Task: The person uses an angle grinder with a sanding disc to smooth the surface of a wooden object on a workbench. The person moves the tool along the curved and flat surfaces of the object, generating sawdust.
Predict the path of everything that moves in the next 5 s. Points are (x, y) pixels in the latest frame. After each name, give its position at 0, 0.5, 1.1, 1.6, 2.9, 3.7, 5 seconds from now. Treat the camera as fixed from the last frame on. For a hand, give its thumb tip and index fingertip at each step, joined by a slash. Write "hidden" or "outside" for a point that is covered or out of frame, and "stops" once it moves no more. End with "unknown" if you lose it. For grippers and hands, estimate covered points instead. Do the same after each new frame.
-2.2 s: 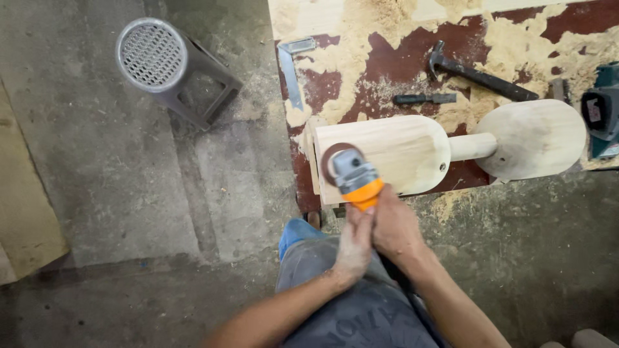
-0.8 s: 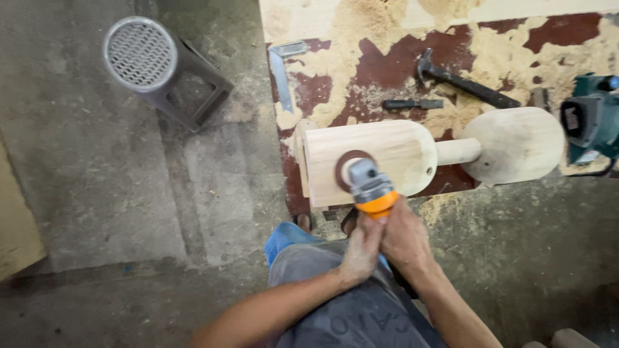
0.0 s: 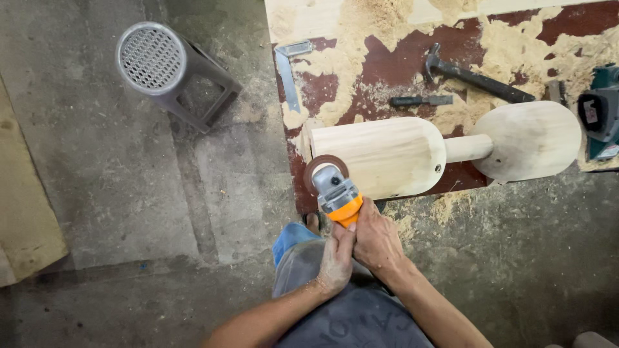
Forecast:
orange and gray angle grinder with sanding disc: (341, 203) (444, 194) (346, 209) (453, 197) (461, 212) (398, 218) (449, 214)
left hand: (352, 228)/(357, 218) (446, 213)/(448, 210) (356, 235)/(361, 231) (456, 223)/(458, 223) (459, 232)/(453, 222) (402, 239)/(397, 247) (443, 234)/(440, 225)
right hand: (337, 223)/(360, 203) (426, 209)/(455, 206) (339, 231)/(364, 207) (436, 215)/(463, 207) (439, 226)/(466, 224) (383, 237)/(412, 223) (426, 230)/(449, 223)

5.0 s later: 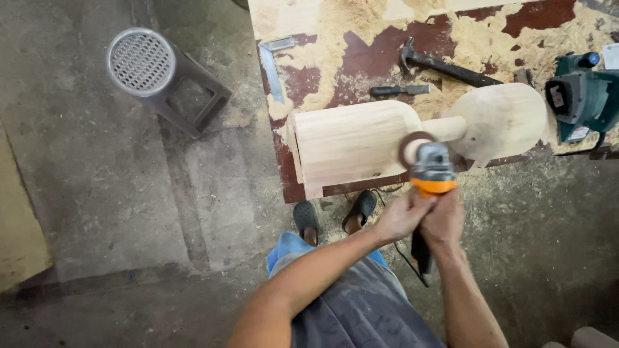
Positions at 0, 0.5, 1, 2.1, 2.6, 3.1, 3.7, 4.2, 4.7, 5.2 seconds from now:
orange and gray angle grinder with sanding disc: (433, 181) (335, 201) (414, 190) (413, 194) (338, 198) (411, 182) (335, 200) (408, 194) (343, 208) (388, 203)
left hand: (429, 200)/(427, 196) (341, 224)/(345, 232) (413, 206)/(412, 198) (414, 210)/(411, 222) (345, 220)/(344, 236) (411, 203)/(411, 210) (339, 224)/(336, 233) (406, 212)/(403, 213) (348, 227)/(348, 225) (391, 224)/(386, 213)
right hand: (412, 194)/(434, 189) (329, 221)/(350, 200) (395, 202)/(420, 195) (394, 204)/(416, 198) (336, 219)/(355, 196) (394, 198)/(419, 188) (326, 220)/(351, 195) (394, 202)/(411, 197) (333, 222)/(346, 205) (373, 216)/(401, 203)

